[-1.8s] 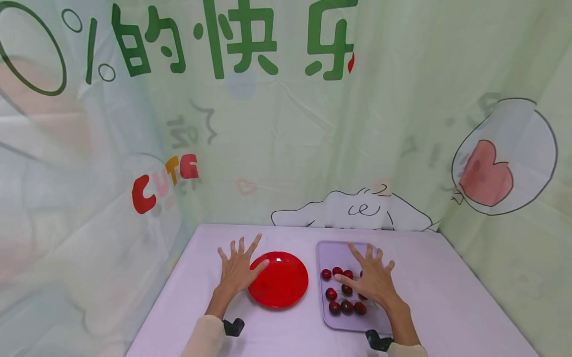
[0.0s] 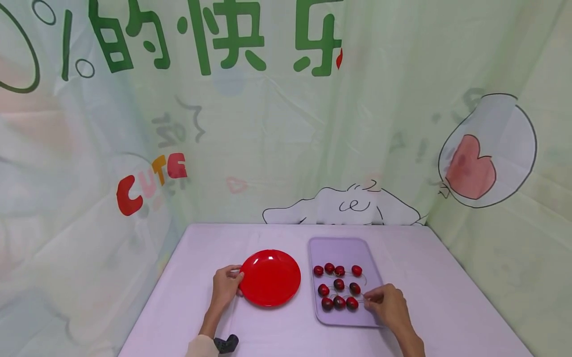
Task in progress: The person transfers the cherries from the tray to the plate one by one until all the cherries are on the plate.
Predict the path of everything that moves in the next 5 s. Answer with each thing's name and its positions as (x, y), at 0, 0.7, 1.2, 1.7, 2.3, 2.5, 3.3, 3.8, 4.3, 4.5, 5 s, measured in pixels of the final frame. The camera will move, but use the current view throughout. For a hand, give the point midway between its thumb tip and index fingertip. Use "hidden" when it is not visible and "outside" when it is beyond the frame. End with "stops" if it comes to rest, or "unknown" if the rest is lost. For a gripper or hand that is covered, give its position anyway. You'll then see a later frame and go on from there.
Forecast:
pair of red cherries: (353, 297) (353, 296) (359, 296) (357, 296) (356, 295) (356, 295) (355, 293) (352, 289) (345, 286) (341, 284) (333, 281)
right hand: (378, 299) (378, 299) (385, 293) (386, 291) (384, 292) (384, 291) (381, 289) (379, 286) (372, 283) (370, 283) (362, 280)

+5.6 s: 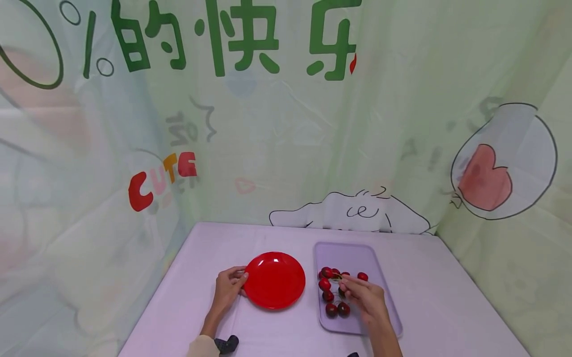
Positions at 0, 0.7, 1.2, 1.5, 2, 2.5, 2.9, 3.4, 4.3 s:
pair of red cherries: (325, 279) (305, 274) (297, 274) (289, 272) (281, 273) (273, 275) (268, 275) (262, 276) (256, 280)
right hand: (354, 277) (334, 269) (325, 269) (319, 267) (311, 266) (304, 267) (297, 267) (290, 268) (284, 270)

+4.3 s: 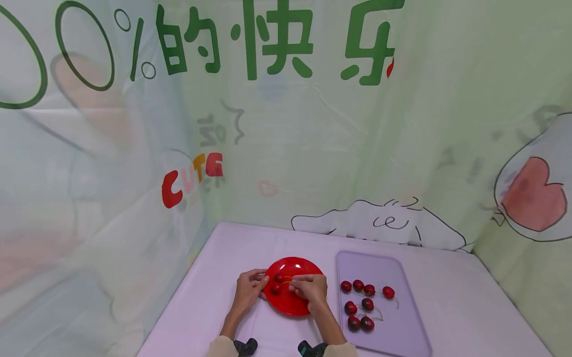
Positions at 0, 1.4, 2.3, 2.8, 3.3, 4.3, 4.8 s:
right hand: (306, 276) (305, 282) (326, 273) (346, 275) (372, 280) (397, 302) (395, 311)

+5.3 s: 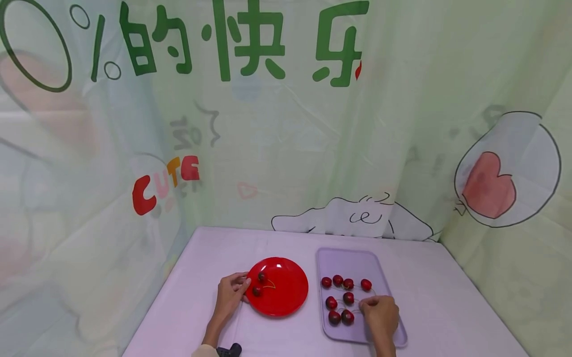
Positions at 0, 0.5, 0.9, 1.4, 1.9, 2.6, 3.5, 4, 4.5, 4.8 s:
pair of red cherries: (348, 307) (348, 306) (349, 306) (350, 303) (348, 301) (345, 299) (339, 296) (333, 293) (321, 288) (313, 286)
right hand: (375, 303) (378, 302) (377, 301) (376, 299) (373, 299) (371, 298) (365, 293) (356, 288) (347, 283) (340, 281)

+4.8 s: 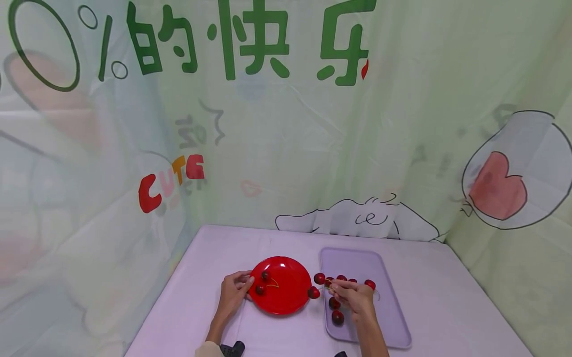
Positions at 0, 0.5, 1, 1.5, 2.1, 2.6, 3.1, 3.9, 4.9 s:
pair of red cherries: (316, 286) (306, 287) (297, 287) (288, 288) (280, 289) (279, 288) stops
right hand: (344, 281) (334, 282) (325, 282) (317, 280) (309, 279) (306, 279) stops

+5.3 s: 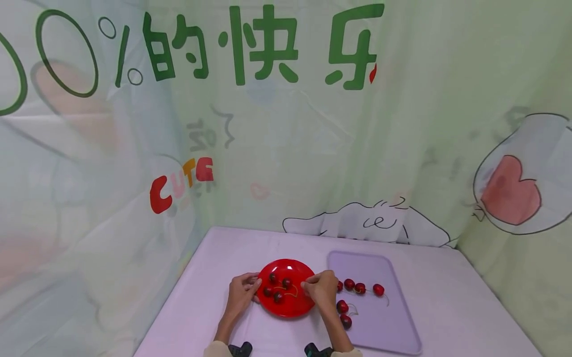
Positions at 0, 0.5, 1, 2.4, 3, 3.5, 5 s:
right hand: (318, 280) (325, 279) (340, 282) (369, 302) (369, 308) (372, 309) (372, 305)

